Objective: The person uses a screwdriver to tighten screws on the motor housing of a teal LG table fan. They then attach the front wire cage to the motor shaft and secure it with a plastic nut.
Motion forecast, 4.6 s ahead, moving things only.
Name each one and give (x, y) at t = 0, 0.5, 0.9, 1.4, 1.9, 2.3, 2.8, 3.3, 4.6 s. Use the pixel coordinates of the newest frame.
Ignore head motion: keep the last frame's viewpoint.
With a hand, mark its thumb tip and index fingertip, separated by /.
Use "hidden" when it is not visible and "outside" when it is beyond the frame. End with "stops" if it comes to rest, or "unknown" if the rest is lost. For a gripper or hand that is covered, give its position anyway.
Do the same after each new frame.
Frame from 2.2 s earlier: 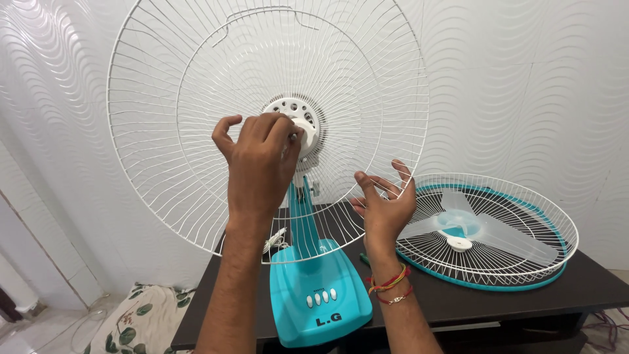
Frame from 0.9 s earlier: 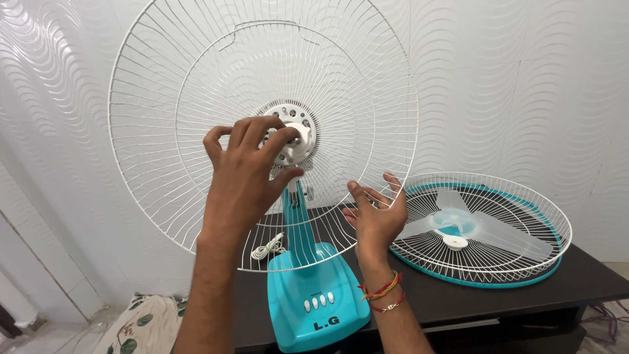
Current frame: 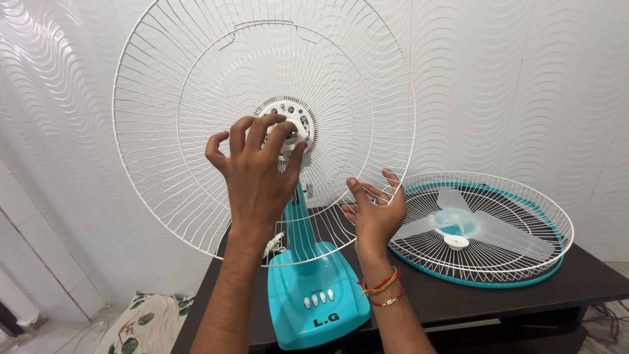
left hand: (302, 148)/(290, 132) (310, 154)/(294, 136) (302, 150)/(293, 136) (300, 156)/(298, 133) (292, 169)/(296, 124) (305, 155)/(282, 126) (304, 154)/(280, 127) (309, 149)/(278, 128) (306, 156)/(292, 123)

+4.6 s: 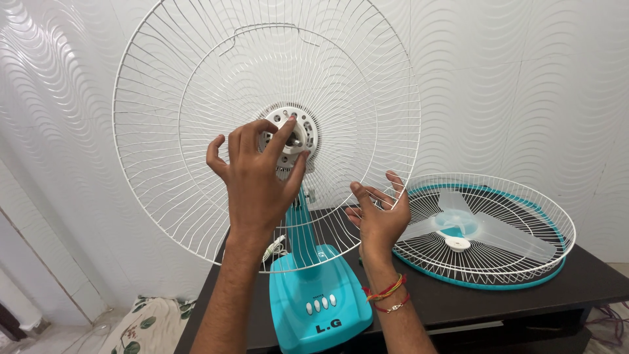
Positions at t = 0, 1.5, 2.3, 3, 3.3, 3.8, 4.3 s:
left hand: (306, 158)/(291, 125) (305, 153)/(279, 129) (303, 157)/(284, 127) stops

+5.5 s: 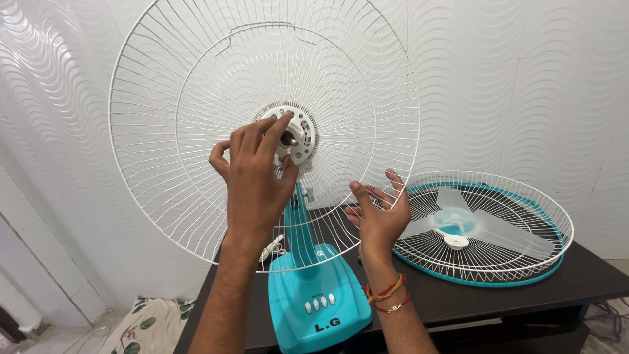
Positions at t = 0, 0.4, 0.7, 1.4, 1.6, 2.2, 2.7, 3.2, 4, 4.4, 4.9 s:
left hand: (295, 162)/(289, 119) (298, 160)/(291, 125) (297, 158)/(293, 127) (301, 154)/(290, 125) (301, 156)/(294, 125) (298, 158)/(288, 127) (299, 159)/(286, 127) (295, 166)/(293, 124) (298, 155)/(277, 129) (299, 153)/(289, 126) (310, 147)/(267, 124)

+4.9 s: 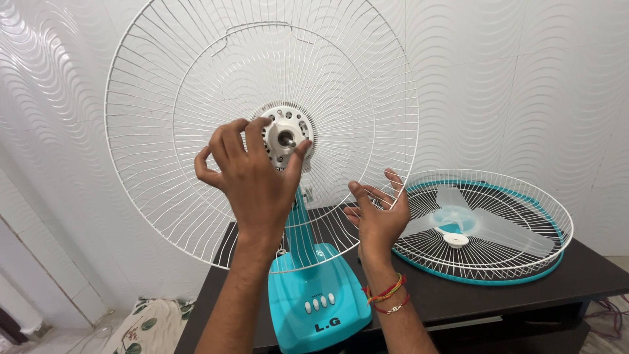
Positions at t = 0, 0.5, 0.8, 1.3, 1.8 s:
left hand: (308, 148)/(264, 125) (285, 158)/(284, 116) (268, 139)/(265, 126) (314, 150)/(299, 106) (282, 160)/(251, 128)

